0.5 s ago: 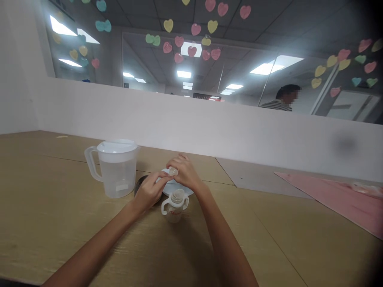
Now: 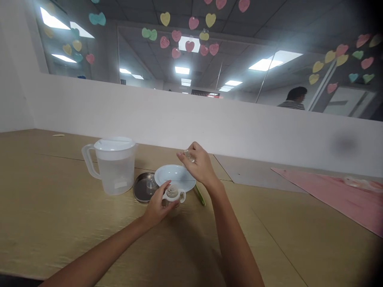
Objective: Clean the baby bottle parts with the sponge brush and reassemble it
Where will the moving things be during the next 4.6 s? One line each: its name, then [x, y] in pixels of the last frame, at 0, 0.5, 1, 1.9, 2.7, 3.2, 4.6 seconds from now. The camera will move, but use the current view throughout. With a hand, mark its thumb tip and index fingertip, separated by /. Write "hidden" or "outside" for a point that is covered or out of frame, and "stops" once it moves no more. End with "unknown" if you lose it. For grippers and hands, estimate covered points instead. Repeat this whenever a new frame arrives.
white bottle collar ring: [189, 157] [178, 189] [176, 192] [178, 188] [174, 191] stops
silicone nipple with straw: [190, 156] [179, 180] hidden hidden [175, 185] stops
right hand: [179, 153]/[182, 162] [169, 182]/[172, 182] [169, 191]/[171, 183] [172, 182]/[180, 185] [175, 184]/[174, 183] [177, 183]/[173, 184] [169, 193]/[166, 181]

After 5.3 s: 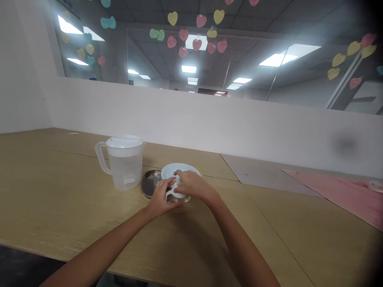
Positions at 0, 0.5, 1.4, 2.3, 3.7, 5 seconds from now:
clear bottle cap: [156, 180] [156, 178] [161, 177] [181, 180] [183, 181] [185, 178]
left hand: [180, 200]/[175, 178] [160, 179]/[160, 171] [164, 184]/[155, 173] [181, 197]/[178, 181] [181, 196]/[179, 182] [184, 202]/[181, 184]
right hand: [177, 189]/[175, 177] [176, 187]/[175, 174] [167, 181]/[158, 169] [182, 188]/[175, 176] [182, 191]/[176, 176] [182, 188]/[179, 176]

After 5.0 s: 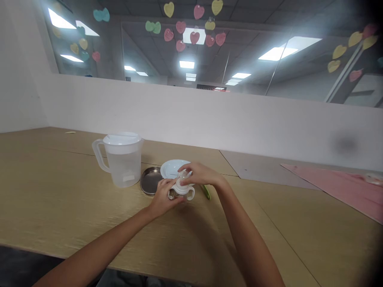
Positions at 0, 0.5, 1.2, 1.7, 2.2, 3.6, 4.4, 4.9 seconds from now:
white bottle collar ring: [182, 185] [182, 185] [184, 185] [181, 185] [183, 184] [185, 173] [192, 166] [183, 174]
silicone nipple with straw: [183, 179] [183, 181] [184, 180] [184, 180] [184, 180] [185, 167] [194, 161] [186, 170]
clear bottle cap: [185, 175] [190, 159] [184, 169] hidden hidden [173, 170] stops
right hand: [182, 184]/[179, 172] [190, 164]/[192, 154] [185, 170]/[185, 174] [179, 185]/[179, 181] [180, 174]/[190, 177] [192, 164]/[182, 156] [197, 159]/[193, 155] [189, 166]/[188, 164]

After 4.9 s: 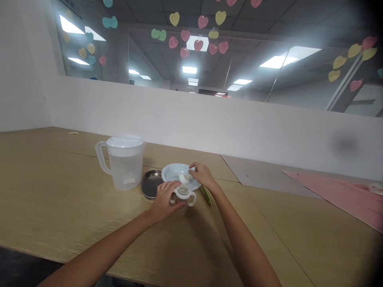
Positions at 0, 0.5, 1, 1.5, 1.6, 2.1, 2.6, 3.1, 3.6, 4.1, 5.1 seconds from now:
white bottle collar ring: [184, 179] [184, 178] [195, 177] [175, 179] [172, 181] [179, 173] [167, 180] [168, 181] [170, 183] [171, 185] [186, 170]
silicone nipple with straw: [187, 175] [187, 174] [198, 172] [179, 174] [176, 175] [183, 170] [171, 178] [173, 178] [174, 177] [180, 168] hidden
left hand: [186, 203]/[182, 184] [184, 202]/[180, 183] [185, 203]/[181, 184] [186, 202]/[182, 183] [186, 202]/[183, 184] [180, 194]/[177, 177] [171, 184]/[168, 171] [173, 186]/[170, 172] [173, 188]/[170, 173] [174, 190]/[172, 175] [167, 182]/[155, 164]
right hand: [191, 170]/[189, 168] [190, 169]/[188, 168] [200, 166]/[198, 163] [182, 168]/[180, 167] [178, 170]/[177, 169] [185, 164]/[183, 166] [172, 178]/[168, 175] [174, 178]/[171, 177] [176, 178]/[172, 177] [181, 167]/[180, 165] [180, 173]/[185, 161]

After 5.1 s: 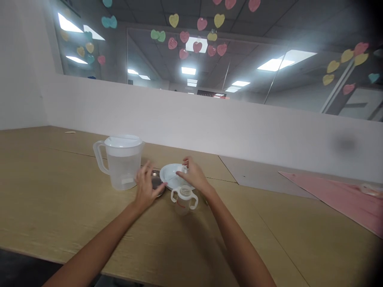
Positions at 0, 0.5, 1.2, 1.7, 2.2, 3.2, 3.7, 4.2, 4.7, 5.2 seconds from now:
white bottle collar ring: [184, 170] [186, 179] [189, 180] stops
translucent water pitcher: [123, 163] [123, 160] [145, 159] [151, 159] [162, 169] [124, 160] [125, 159] [125, 162] stops
yellow sponge brush with green handle: [204, 198] [204, 198] [204, 198] [204, 198] [204, 198] [204, 198] [207, 184] [209, 172] [209, 167] [211, 168]
left hand: [165, 182]/[153, 164] [138, 169]/[113, 161] [147, 175]/[131, 159] [152, 177]/[131, 158] [155, 185]/[139, 163] [138, 169]/[108, 159] [139, 169]/[109, 159] [183, 205]/[181, 181] [173, 183]/[174, 174] [181, 182]/[182, 181]
right hand: [178, 173]/[183, 161] [192, 181]/[187, 176] [195, 172]/[190, 169] [189, 167]/[186, 165] [191, 166]/[184, 165] [206, 177]/[204, 177] unknown

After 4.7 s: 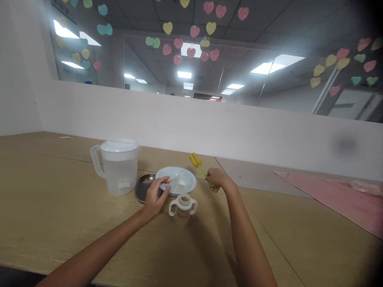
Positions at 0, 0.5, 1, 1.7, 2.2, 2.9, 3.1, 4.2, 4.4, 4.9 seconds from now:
silicone nipple with straw: [175, 181] [178, 181] [179, 183] [179, 185] [181, 177] [185, 163] [180, 159] [146, 179] stops
yellow sponge brush with green handle: [202, 169] [200, 170] [199, 170] [198, 170] [197, 170] [198, 156] [194, 154] [193, 167] stops
left hand: [168, 186]/[170, 178] [177, 185]/[179, 184] [177, 181]/[179, 184] [179, 181]/[176, 179] [181, 183]/[177, 182] [181, 165]/[183, 164] [177, 160]/[180, 158] [152, 170]/[152, 169] unknown
right hand: [207, 180]/[207, 183] [207, 181]/[206, 185] [207, 180]/[206, 186] [208, 180]/[207, 186] [207, 180]/[206, 186] [207, 168]/[206, 173] [205, 169]/[205, 175] [206, 175]/[209, 182] stops

